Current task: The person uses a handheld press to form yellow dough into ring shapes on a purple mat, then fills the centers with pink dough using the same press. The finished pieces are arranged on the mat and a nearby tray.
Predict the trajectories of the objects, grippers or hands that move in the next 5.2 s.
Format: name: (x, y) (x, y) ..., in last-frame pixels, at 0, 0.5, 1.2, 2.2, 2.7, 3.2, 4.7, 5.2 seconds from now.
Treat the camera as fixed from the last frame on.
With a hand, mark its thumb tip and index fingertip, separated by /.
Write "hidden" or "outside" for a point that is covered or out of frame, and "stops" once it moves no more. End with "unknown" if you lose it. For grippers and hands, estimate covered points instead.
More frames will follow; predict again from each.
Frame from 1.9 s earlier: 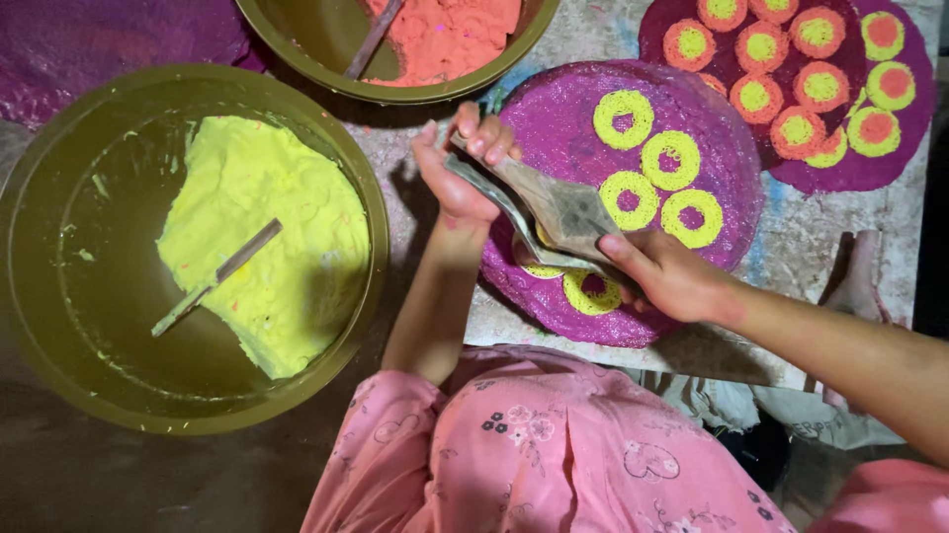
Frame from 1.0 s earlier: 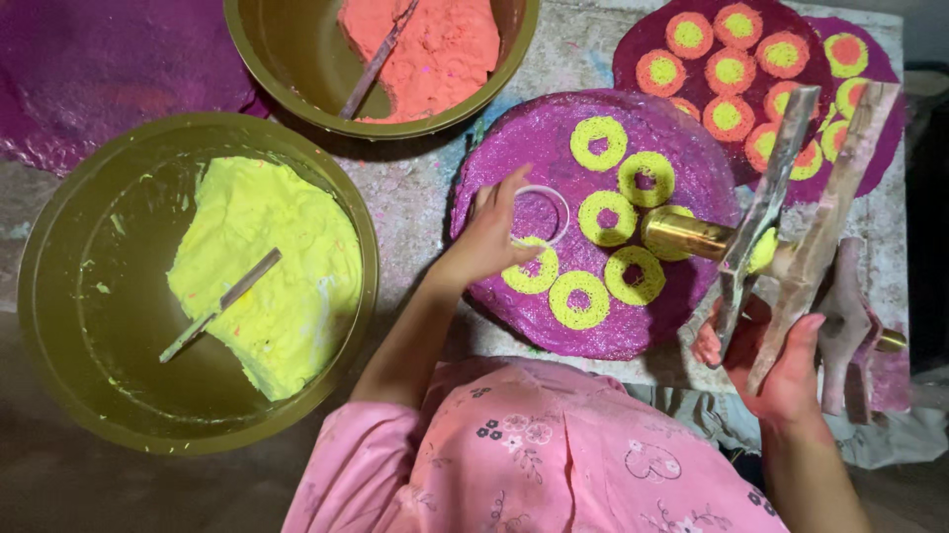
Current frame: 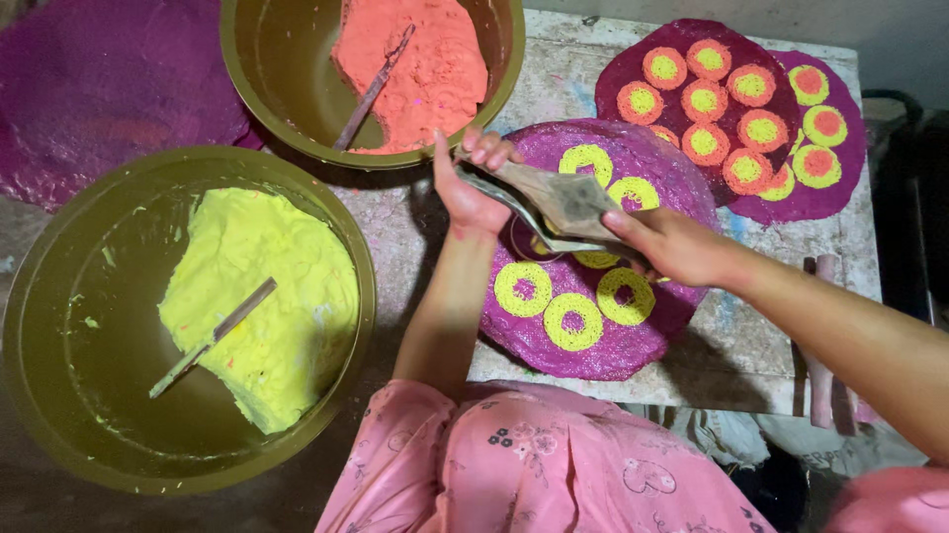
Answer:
grey hand press with brass nozzle (yellow dough): (566, 210) (576, 203) (608, 219) (757, 273) (506, 351) (391, 468) (187, 324) (188, 317)
thin white guide ring: (537, 238) hidden hidden (525, 177) stops
wooden spatula with yellow dough: (214, 336) (214, 336) (214, 336) (214, 336) (214, 336) (214, 336) (229, 253) (218, 254)
left hand: (432, 129)/(467, 151) (457, 134)/(480, 156) (483, 153)/(518, 158) (543, 182)/(517, 122) (515, 376)/(521, 341) (349, 457)/(368, 437) (227, 348)/(205, 322) (228, 344)/(221, 327)
right hand: (613, 216)/(629, 261) (612, 212)/(639, 239) (666, 224)/(680, 265) (782, 338)/(716, 320) (554, 412)/(588, 350) (444, 474)/(465, 422) (320, 237)/(288, 227) (314, 229)/(271, 216)

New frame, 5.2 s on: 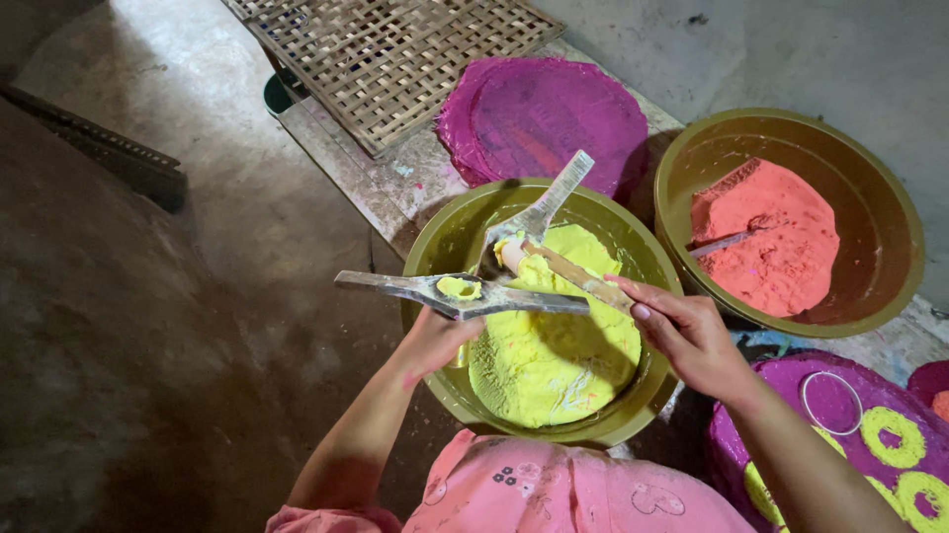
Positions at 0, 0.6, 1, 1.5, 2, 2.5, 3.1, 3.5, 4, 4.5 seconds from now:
grey hand press with brass nozzle (yellow dough): (474, 284) (425, 280) (436, 295) (448, 296) (513, 334) (512, 315) (493, 298) (459, 273) (458, 248) (528, 308)
wooden spatula with yellow dough: (581, 277) (519, 325) (559, 365) (616, 422) hidden hidden (514, 326) (479, 263) (506, 286) (566, 343)
left hand: (480, 323)/(485, 308) (456, 305)/(435, 255) (469, 304)/(448, 269) (478, 305)/(456, 264) (546, 368)/(544, 300) (530, 352)/(532, 281) (504, 323)/(504, 255) (477, 281)/(454, 245) (469, 269)/(455, 228) (522, 353)/(553, 319)
right hand: (639, 308)/(617, 277) (570, 330)/(558, 316) (569, 349)/(535, 334) (660, 433)/(629, 408) (580, 369)/(559, 336) (573, 356)/(564, 332) (557, 338)/(540, 301) (541, 313)/(519, 271) (533, 315)/(527, 284) (635, 315)/(653, 228)

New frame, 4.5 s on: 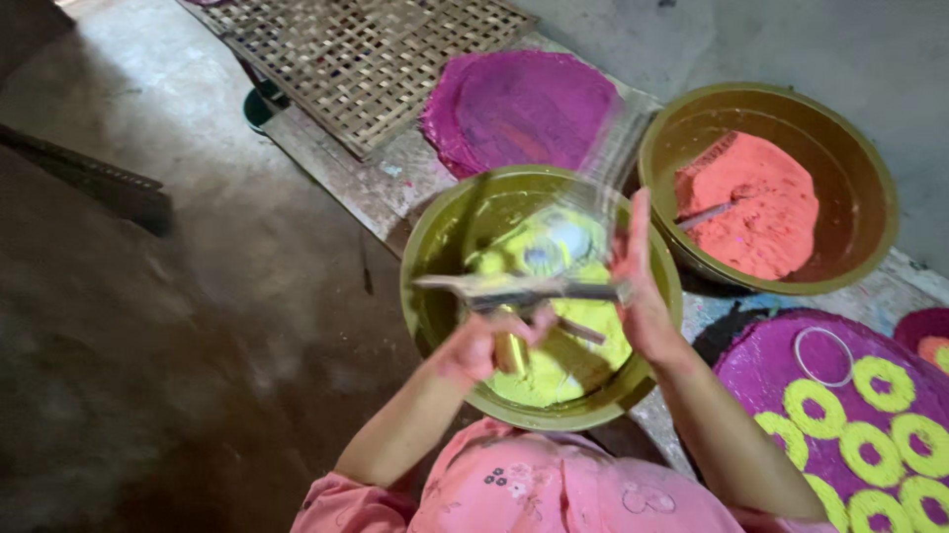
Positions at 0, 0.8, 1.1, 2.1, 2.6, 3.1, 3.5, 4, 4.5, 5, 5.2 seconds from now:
grey hand press with brass nozzle (yellow dough): (526, 289) (587, 384) (766, 393) outside (823, 498) (836, 430) (808, 431) (805, 404) (926, 518) outside outside
round purple mat with yellow rings: (845, 429) (845, 429) (845, 429) (797, 433) (867, 435) stops
left hand: (525, 334)/(551, 299) (581, 418)/(611, 385) (721, 383)/(738, 345) (683, 436)/(676, 402) (757, 314)/(841, 332) (736, 297)/(756, 307) (718, 305)/(731, 317) (727, 275)/(737, 294) (753, 407)/(769, 398) (727, 451)/(721, 431) (710, 429)/(707, 425)
right hand: (629, 283)/(640, 201) (631, 433)/(640, 333) (789, 517)/(722, 436) outside outside (894, 472)/(853, 532) (864, 472)/outside (845, 444)/(825, 481) outside outside outside

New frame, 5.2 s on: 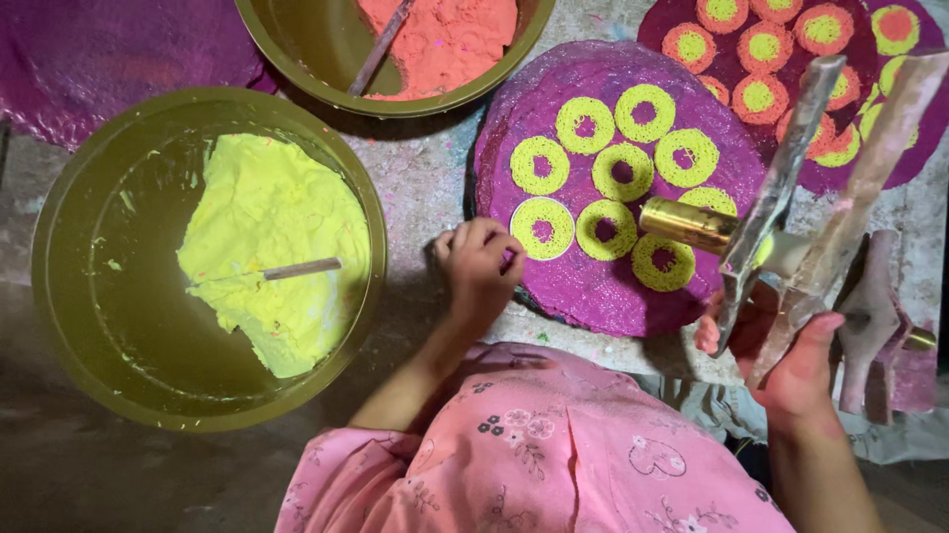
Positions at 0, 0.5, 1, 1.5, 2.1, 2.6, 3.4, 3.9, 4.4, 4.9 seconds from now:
grey hand press with brass nozzle (yellow dough): (783, 255) (858, 247) (916, 249) (924, 286) (883, 302) (706, 287) (555, 275) (515, 245) (522, 214) (601, 229)
thin white guide ring: (541, 228) (541, 228) (542, 228) (585, 295) (562, 280) (517, 236) (518, 243) stops
left hand: (521, 254)/(516, 252) (519, 232)/(514, 230) (554, 262)/(513, 182) (586, 343)/(579, 244) (494, 242)/(463, 198) (529, 276)/(491, 186) (430, 138)/(496, 141) (415, 152)/(442, 176) (412, 125)/(435, 151) (515, 185)/(533, 161)
right hand: (846, 320)/(718, 296) (833, 328)/(712, 296) (838, 338)/(720, 307) (848, 373)/(732, 323) (829, 344)/(714, 307) (776, 301)/(682, 277) (648, 252)/(633, 304) (590, 235)/(612, 264) (580, 216)/(595, 225) (705, 218)/(691, 223)

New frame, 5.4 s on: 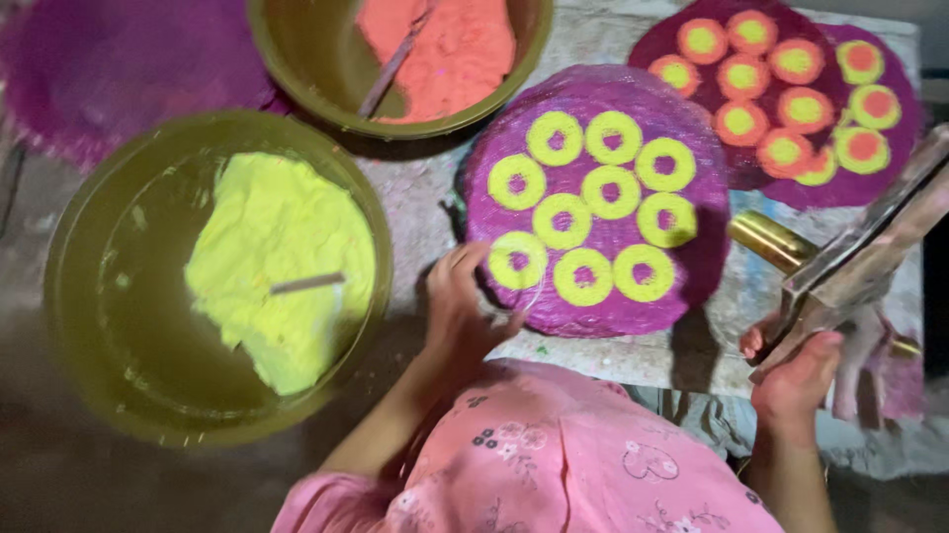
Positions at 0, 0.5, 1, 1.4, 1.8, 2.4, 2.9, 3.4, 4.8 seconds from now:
grey hand press with brass nozzle (yellow dough): (838, 281) (802, 323) (757, 360) (757, 360) (757, 360) (757, 360) (757, 360) (757, 360) hidden
pinkish hand press with brass nozzle (pink dough): (860, 343) (860, 343) (881, 332) (659, 247) (544, 233) (546, 226) (592, 188) (623, 182) hidden
thin white guide ring: (510, 281) hidden hidden hidden (474, 311) stops
left hand: (520, 312)/(481, 251) (450, 337)/(432, 282) (501, 305)/(500, 268) (549, 161)/(565, 121) (456, 133)/(475, 162) (466, 113)/(477, 144) (512, 83)/(519, 116) (557, 111)/(571, 126) (414, 420)/(421, 390)
right hand: (836, 343)/(768, 333) (705, 361)/(750, 371) (811, 359)/(901, 350) (701, 276)/(670, 293) (609, 233)/(612, 256) (598, 227)/(592, 263) (629, 202)/(634, 207) (655, 192)/(654, 212) (477, 416)/(510, 353)

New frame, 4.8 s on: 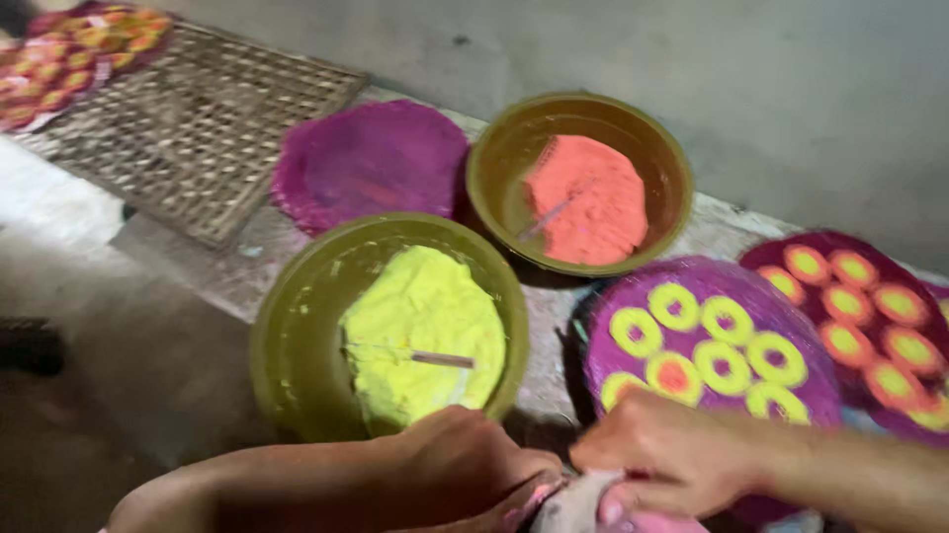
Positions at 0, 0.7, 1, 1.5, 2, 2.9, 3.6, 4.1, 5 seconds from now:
pinkish hand press with brass nozzle (pink dough): (575, 506) (527, 225) (494, 165) (493, 172) (493, 177) (502, 181) (507, 184) (521, 184) (526, 224)
wooden spatula with pink dough: (552, 215) (551, 217) (551, 217) (559, 216) (571, 210) (600, 196) (580, 174) (588, 208) (565, 217)
left hand: (529, 505)/(536, 480) (527, 264)/(537, 275) (512, 180)/(505, 168) (513, 181)/(505, 168) (511, 189)/(500, 176) (518, 187)/(518, 171) (529, 201)/(528, 191) (534, 197)/(531, 158) (530, 248)/(532, 238)
right hand: (606, 514)/(624, 474) (613, 173)/(618, 128) (529, 209)/(522, 217) (589, 240)/(585, 235) (574, 227)/(581, 228) (631, 216)/(615, 214) (635, 214)/(632, 200) (599, 236)/(592, 219) (611, 232)/(579, 200)

